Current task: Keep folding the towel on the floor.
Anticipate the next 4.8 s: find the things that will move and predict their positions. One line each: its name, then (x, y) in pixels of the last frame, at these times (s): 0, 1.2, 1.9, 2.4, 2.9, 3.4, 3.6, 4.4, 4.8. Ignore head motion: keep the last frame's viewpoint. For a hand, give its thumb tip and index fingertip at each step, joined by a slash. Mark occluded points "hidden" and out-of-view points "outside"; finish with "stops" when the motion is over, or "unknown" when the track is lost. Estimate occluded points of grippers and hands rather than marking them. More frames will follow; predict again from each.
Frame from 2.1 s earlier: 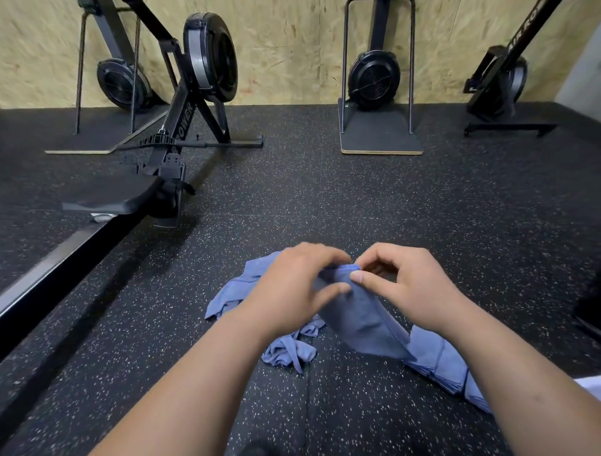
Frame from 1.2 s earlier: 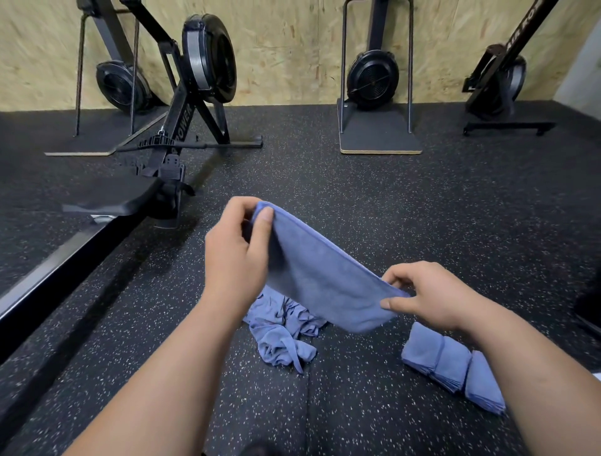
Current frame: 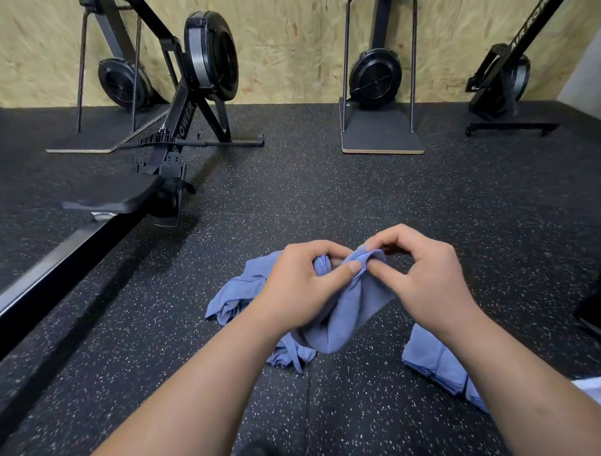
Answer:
blue towel: (346, 303) (340, 306) (342, 307) (337, 268) (337, 264) (340, 246) (349, 255) (345, 282) (346, 269)
left hand: (354, 264)/(355, 262) (343, 258)/(353, 258) (349, 275)/(354, 260) (272, 207)/(270, 237) (277, 244)/(271, 250) (263, 221)/(260, 235) (258, 211)/(254, 230) (271, 238)/(256, 232) (262, 229)/(252, 212)
right hand: (369, 263)/(368, 254) (367, 262)/(369, 256) (366, 264)/(355, 237) (427, 243)/(418, 240) (413, 260)/(404, 259) (436, 224)/(427, 223) (448, 217)/(441, 217) (415, 237)/(425, 219) (421, 235)/(422, 223)

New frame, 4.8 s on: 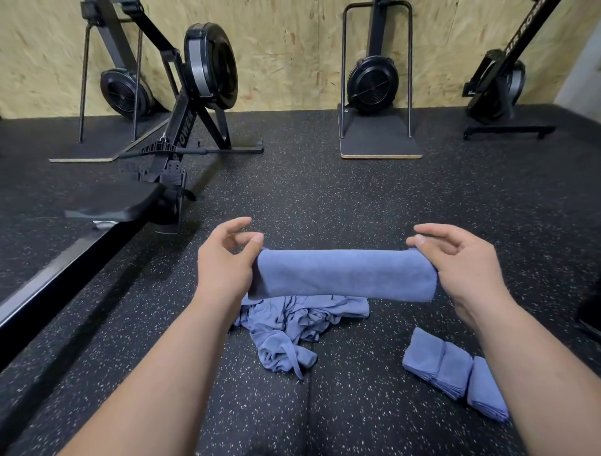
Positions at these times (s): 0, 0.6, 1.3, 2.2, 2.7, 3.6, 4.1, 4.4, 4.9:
blue towel: (343, 275) (346, 269) (347, 259) (341, 287) (350, 265) (428, 326) (452, 370) (446, 393) (426, 380)
left hand: (260, 236)/(250, 220) (281, 274)/(283, 247) (270, 240)/(273, 253) (291, 270)/(283, 275) (342, 266)/(338, 267) (422, 292)/(415, 311) (442, 331)/(428, 360) (441, 358)/(426, 378) (418, 381)/(414, 366)
right hand: (415, 240)/(416, 228) (413, 271)/(408, 238) (420, 236)/(416, 233) (396, 267)/(405, 252) (360, 278)/(360, 244) (435, 280)/(433, 281) (466, 336)/(462, 343) (457, 366)/(458, 369) (429, 389)/(443, 375)

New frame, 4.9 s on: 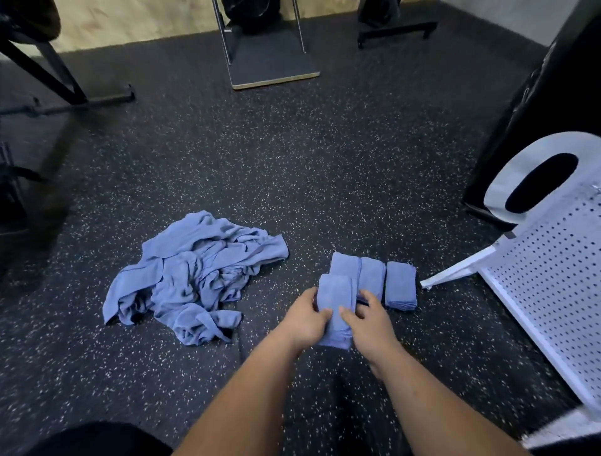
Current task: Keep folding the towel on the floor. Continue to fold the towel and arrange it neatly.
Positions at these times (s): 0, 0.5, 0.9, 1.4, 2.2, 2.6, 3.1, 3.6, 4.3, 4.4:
blue towel: (336, 306) (324, 287) (314, 270) (320, 274) stops
blue towel with logo: (246, 253) (246, 253) (246, 253) (246, 253) (246, 253) (246, 253) (235, 247) (178, 288) (205, 452) (225, 425)
left hand: (328, 310)/(324, 295) (313, 284)/(317, 263) (301, 275)/(310, 261) (311, 282)/(317, 263) (279, 284)/(278, 265) (244, 280)/(247, 258) (224, 271)/(214, 248) (139, 294)/(124, 260) (112, 366)/(131, 345) (118, 357)/(118, 344)
right hand: (340, 313)/(353, 294) (331, 288)/(339, 271) (330, 279)/(337, 265) (333, 287)/(340, 272) (303, 280)/(307, 259) (279, 286)/(278, 263) (258, 276)/(259, 253) (202, 309)/(204, 264) (146, 357)/(128, 343) (171, 339)/(159, 335)

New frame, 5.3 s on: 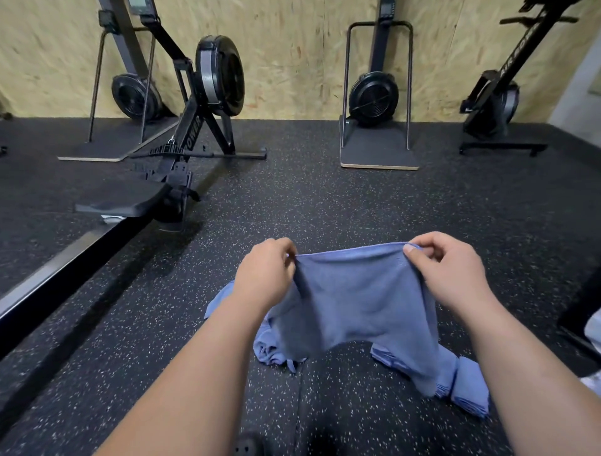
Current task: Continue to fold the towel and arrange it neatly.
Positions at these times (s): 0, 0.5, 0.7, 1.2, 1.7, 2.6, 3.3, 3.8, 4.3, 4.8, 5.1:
blue towel with logo: (362, 301) (356, 281) (361, 281) (369, 298) (357, 293) (351, 297) (370, 312) (336, 312) (352, 311) (329, 293) (321, 271)
left hand: (287, 260)/(295, 259) (274, 256)/(282, 254) (266, 246)/(269, 249) (362, 259)/(366, 254) (313, 229)/(315, 237) (306, 231)/(308, 237) (327, 262)/(329, 248) (341, 261)/(344, 248) (344, 258)/(349, 249) (271, 222)/(277, 215) (246, 218)/(251, 210)
right hand: (407, 249)/(408, 251) (422, 230)/(423, 233) (423, 232)/(425, 235) (362, 261)/(363, 258) (376, 264)/(385, 264) (383, 263)/(389, 262) (373, 259)/(366, 254) (356, 266)/(362, 264) (356, 268)/(359, 255) (385, 291)/(391, 286) (399, 279)/(402, 281)

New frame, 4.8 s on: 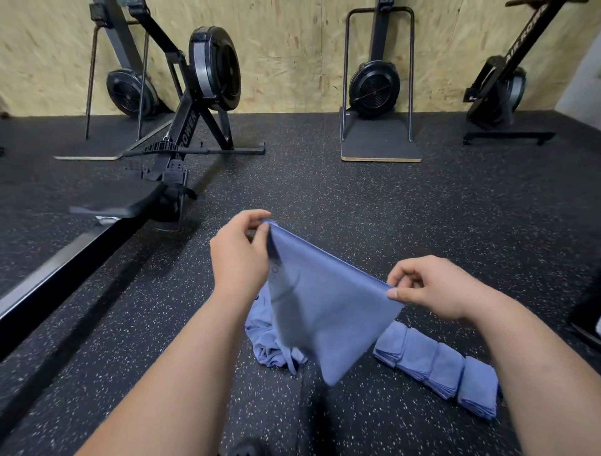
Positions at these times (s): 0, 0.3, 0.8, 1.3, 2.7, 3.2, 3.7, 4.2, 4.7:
blue towel with logo: (327, 299) (318, 275) (333, 284) (330, 272) (352, 303) (341, 304) (343, 315) (355, 303) (350, 287)
left hand: (264, 225)/(269, 216) (236, 221)/(242, 212) (254, 232)/(253, 228) (233, 231)/(239, 228) (314, 246)/(312, 249) (338, 255)/(338, 255) (335, 259)/(347, 258) (320, 268)/(329, 252) (307, 240)/(306, 244)
right hand: (387, 295)/(393, 291) (402, 282)/(405, 284) (428, 243)/(423, 239) (418, 238)/(419, 236) (378, 237)/(378, 243) (349, 255)/(348, 252) (344, 260)/(342, 252) (369, 247)/(366, 242) (389, 251)/(389, 250)

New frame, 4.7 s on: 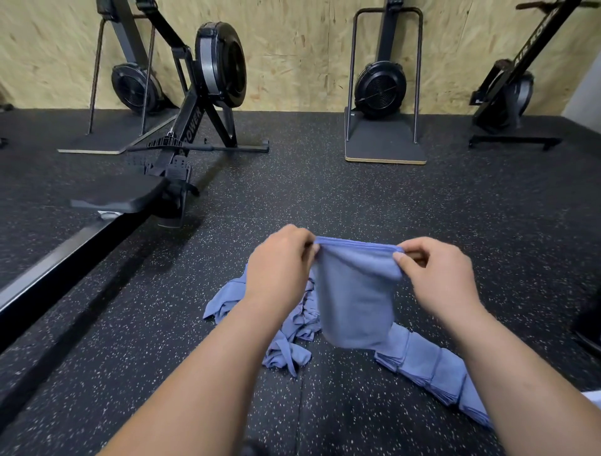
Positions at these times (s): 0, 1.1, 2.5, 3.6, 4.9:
blue towel with logo: (357, 291) (342, 294) (339, 281) (340, 284) (354, 326)
left hand: (314, 242)/(312, 246) (303, 246)/(306, 240) (297, 216)/(298, 218) (289, 218)/(289, 232) (358, 290)/(360, 288)
right hand: (397, 255)/(397, 254) (395, 258)/(399, 257) (388, 307)/(384, 291) (394, 249)/(401, 256) (374, 273)/(372, 269)

